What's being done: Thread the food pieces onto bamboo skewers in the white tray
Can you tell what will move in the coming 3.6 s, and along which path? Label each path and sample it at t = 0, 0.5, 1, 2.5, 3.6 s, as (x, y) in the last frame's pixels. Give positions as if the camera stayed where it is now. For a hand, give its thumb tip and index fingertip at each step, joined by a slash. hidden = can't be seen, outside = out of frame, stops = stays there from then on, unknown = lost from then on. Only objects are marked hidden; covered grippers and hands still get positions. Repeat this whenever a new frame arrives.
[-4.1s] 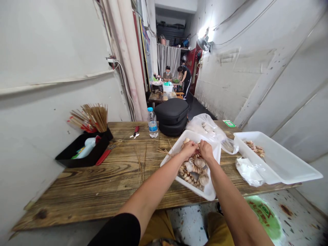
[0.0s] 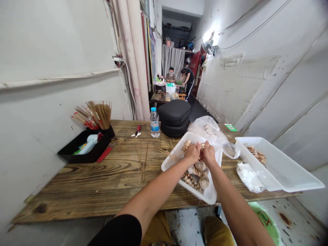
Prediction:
bamboo skewer with pale food piece: (202, 146) (202, 145) (197, 143) (196, 145) (194, 144)

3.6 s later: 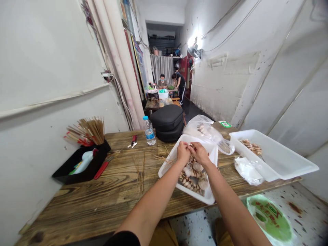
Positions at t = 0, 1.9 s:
bamboo skewer with pale food piece: (189, 146) (197, 145)
right hand: (191, 145)/(190, 144) (197, 144)/(197, 141)

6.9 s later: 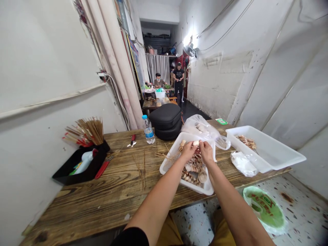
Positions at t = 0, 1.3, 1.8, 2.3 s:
left hand: (198, 146)/(197, 143) (197, 144)/(198, 143) (197, 142)/(195, 142) (194, 140)/(196, 142)

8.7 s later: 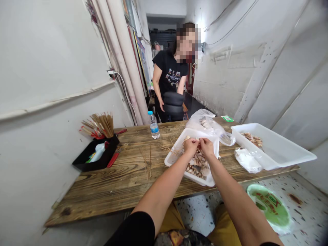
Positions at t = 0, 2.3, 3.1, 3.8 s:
bamboo skewer with pale food piece: (199, 141) (223, 164) stops
left hand: (198, 141)/(199, 142) (199, 138)/(201, 141) (192, 134)/(196, 138) (190, 133)/(195, 136)

